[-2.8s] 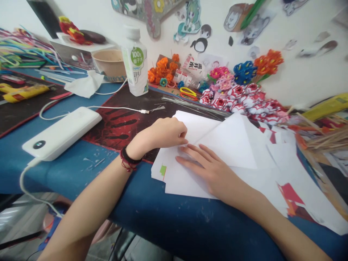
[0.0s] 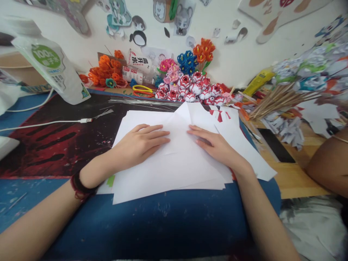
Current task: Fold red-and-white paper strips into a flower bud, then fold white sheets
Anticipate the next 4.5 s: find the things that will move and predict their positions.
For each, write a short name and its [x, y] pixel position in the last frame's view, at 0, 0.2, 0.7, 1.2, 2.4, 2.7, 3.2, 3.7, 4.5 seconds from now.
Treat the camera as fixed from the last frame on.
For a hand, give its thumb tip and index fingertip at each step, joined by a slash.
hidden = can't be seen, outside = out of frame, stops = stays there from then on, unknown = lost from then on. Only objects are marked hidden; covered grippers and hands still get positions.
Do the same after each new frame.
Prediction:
left hand: [161, 146]/[171, 141] [161, 146]/[171, 141] [162, 151]/[174, 142] [161, 154]/[175, 147] [162, 156]/[177, 151] [162, 156]/[176, 151] [162, 156]/[176, 152] [155, 147]/[170, 134] [152, 153]/[166, 150]
right hand: [198, 140]/[186, 132] [198, 139]/[187, 131] [198, 139]/[186, 130] [197, 138]/[186, 131] [196, 140]/[187, 129] [195, 139]/[187, 129] [197, 138]/[188, 130] [197, 139]/[188, 130] [201, 140]/[183, 140]

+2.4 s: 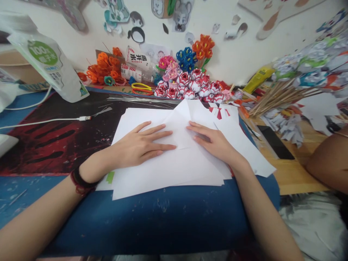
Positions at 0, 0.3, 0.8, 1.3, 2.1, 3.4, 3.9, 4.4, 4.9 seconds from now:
folded white paper sheet: [180, 129] [180, 129] [180, 130] [176, 129] [173, 128] [168, 130] stops
left hand: [161, 153]/[175, 148] [161, 153]/[175, 148] [161, 153]/[175, 149] [154, 143]/[169, 131] [151, 150]/[165, 147] [151, 150]/[164, 146] [151, 150]/[164, 146] [151, 151]/[164, 147] [145, 156]/[161, 146]
right hand: [195, 137]/[185, 126] [194, 136]/[186, 126] [196, 135]/[187, 127] [196, 136]/[187, 127] [200, 136]/[182, 137] [160, 168]/[154, 151] [183, 161]/[180, 145] [180, 161]/[180, 143] [181, 160]/[183, 145]

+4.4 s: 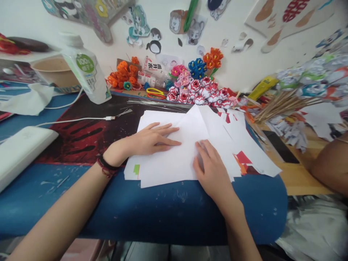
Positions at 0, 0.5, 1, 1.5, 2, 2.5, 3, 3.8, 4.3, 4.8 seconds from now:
left hand: [169, 148]/[181, 145] [165, 152]/[179, 144] [161, 154]/[175, 135] [153, 152]/[169, 133] [153, 153]/[168, 130] unknown
right hand: [196, 158]/[194, 143] [196, 157]/[196, 144] [197, 157]/[197, 144] [197, 157]/[197, 144] [196, 158]/[181, 143] [196, 157]/[178, 145] [191, 156]/[178, 146] [191, 158]/[174, 146] [189, 158]/[170, 148] [190, 159]/[171, 148]

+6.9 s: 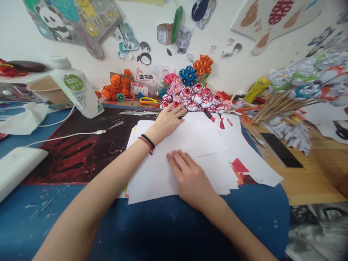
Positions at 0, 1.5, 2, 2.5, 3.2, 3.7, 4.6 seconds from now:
folded white paper sheet: [189, 136] [178, 140] [168, 145] [168, 144] [169, 143] [169, 142] [177, 152]
left hand: [180, 122]/[185, 121] [165, 147]/[175, 139] [146, 178]/[157, 162] [145, 163]/[147, 166] [146, 160]/[163, 151] [129, 192]/[145, 177] [172, 143]/[169, 144]
right hand: [180, 173]/[170, 155] [181, 160]/[177, 146] [177, 137]/[176, 127] [177, 132]/[175, 123] [178, 132]/[176, 123] [178, 132]/[176, 123] [182, 130]/[177, 124]

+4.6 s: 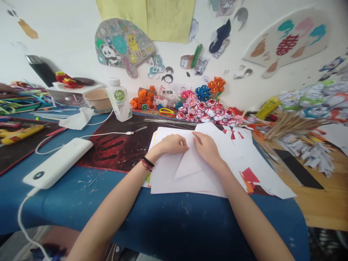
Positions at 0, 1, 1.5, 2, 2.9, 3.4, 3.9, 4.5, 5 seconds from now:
folded white paper sheet: [191, 156] [204, 154] [220, 105] [197, 130] [191, 147] [187, 143] [195, 144] [186, 144] [189, 135]
left hand: [188, 147]/[184, 148] [194, 150]/[193, 152] [180, 125]/[179, 128] [180, 126]/[176, 103] [164, 141]/[174, 145] [164, 139]/[162, 141] [166, 140]/[168, 138] [164, 143]/[175, 138] [174, 140]/[161, 145]
right hand: [197, 138]/[192, 132] [215, 133]/[209, 129] [208, 130]/[216, 122] [219, 129]/[221, 131] [216, 149]/[201, 142] [212, 153]/[197, 142] [210, 141]/[207, 133] [207, 149]/[200, 141] [220, 145]/[206, 131]

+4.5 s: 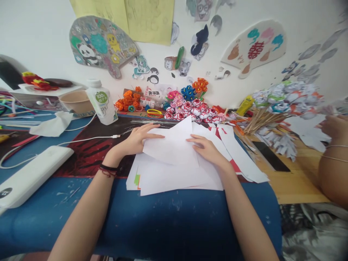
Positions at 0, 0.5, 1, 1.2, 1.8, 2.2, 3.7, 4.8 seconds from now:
folded white paper sheet: [174, 144] [176, 135] [178, 133] [177, 133] [182, 133] [178, 133] [176, 134] [174, 133]
left hand: [153, 144]/[163, 138] [161, 140]/[149, 146] [163, 128]/[158, 124] [162, 126]/[158, 112] [171, 144]/[177, 137] [171, 145]/[175, 137] [171, 152]/[175, 145] [163, 143]/[168, 143]
right hand: [194, 146]/[187, 140] [203, 142]/[191, 129] [191, 133]/[191, 136] [190, 132]/[192, 137] [192, 134]/[193, 128] [183, 143]/[174, 136] [183, 148]/[175, 144] [184, 147]/[176, 144]

